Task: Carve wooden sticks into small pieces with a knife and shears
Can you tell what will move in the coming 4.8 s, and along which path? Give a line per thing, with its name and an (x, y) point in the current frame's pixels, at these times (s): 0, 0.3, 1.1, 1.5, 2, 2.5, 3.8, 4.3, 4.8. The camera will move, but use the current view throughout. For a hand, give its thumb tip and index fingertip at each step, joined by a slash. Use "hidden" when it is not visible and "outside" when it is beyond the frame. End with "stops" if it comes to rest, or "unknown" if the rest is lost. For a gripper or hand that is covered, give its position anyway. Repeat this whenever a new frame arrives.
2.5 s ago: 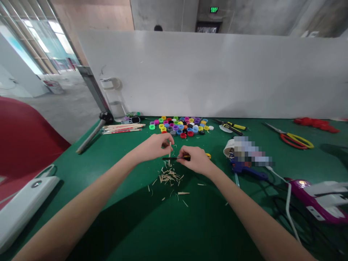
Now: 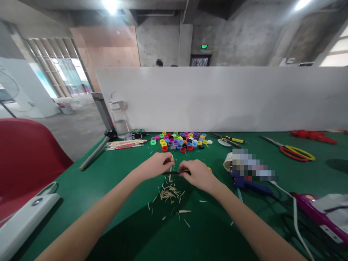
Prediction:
left hand: (174, 163)/(171, 167) (174, 163)/(170, 168) (173, 159)/(170, 163) (177, 164)/(174, 169) (176, 164)/(175, 164) (173, 165)/(175, 161) (177, 162)/(176, 161) (177, 163)/(178, 160) (177, 162)/(174, 163)
right hand: (182, 173)/(180, 173) (181, 176)/(179, 173) (180, 177)/(179, 176) (181, 175)/(181, 175) (181, 181)/(180, 179) (179, 177)/(180, 176) (179, 175)/(179, 174) (179, 179)/(179, 177) (179, 176)/(179, 175)

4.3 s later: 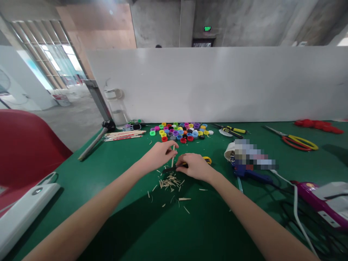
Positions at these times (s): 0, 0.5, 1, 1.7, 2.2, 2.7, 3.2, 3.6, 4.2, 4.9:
left hand: (176, 153)/(178, 150) (177, 152)/(173, 153) (177, 153)/(172, 154) (177, 152)/(171, 155) (178, 153)/(170, 155) (178, 153)/(170, 155) (178, 152)/(171, 156) stops

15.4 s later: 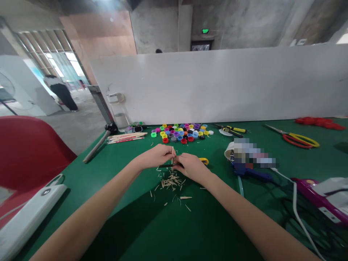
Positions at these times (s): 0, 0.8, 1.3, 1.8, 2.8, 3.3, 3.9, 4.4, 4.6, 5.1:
left hand: (174, 156)/(173, 162) (173, 156)/(175, 154) (174, 155)/(172, 155) (177, 157)/(174, 157) (173, 156)/(169, 159) (172, 157)/(171, 161) (175, 155)/(171, 159) (171, 154)/(168, 160) stops
right hand: (174, 168)/(176, 166) (176, 165)/(179, 165) (176, 166)/(178, 164) (176, 170)/(178, 168) (176, 166)/(176, 167) (176, 168)/(175, 168) (192, 128)/(191, 130) (187, 130)/(186, 131) (187, 125)/(187, 126) (185, 143)/(184, 142)

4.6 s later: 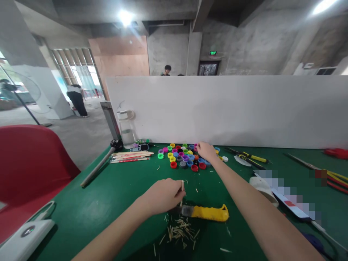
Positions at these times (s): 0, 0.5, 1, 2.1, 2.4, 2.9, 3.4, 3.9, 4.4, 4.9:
yellow utility knife: (198, 212) (198, 212) (198, 213) (200, 207) (198, 205) (195, 205) (196, 205) (197, 204) stops
short wooden stick: (182, 193) (182, 194) (181, 194) (187, 203) (187, 201) (186, 203) (184, 201) (186, 201) (183, 197) (186, 200)
left hand: (182, 191)/(178, 198) (183, 194)/(177, 201) (181, 193)/(180, 198) (193, 196)/(189, 202) (190, 196)/(190, 201) (188, 197)/(192, 201) (186, 195)/(187, 200) (191, 201)/(183, 200) (191, 196)/(179, 196) (192, 198)/(184, 194)
right hand: (198, 147)/(197, 148) (198, 174)/(196, 172) (194, 224)/(193, 214) (196, 210)/(196, 206) (195, 209)/(195, 206) (194, 211)/(191, 208) (194, 209)/(193, 207) stops

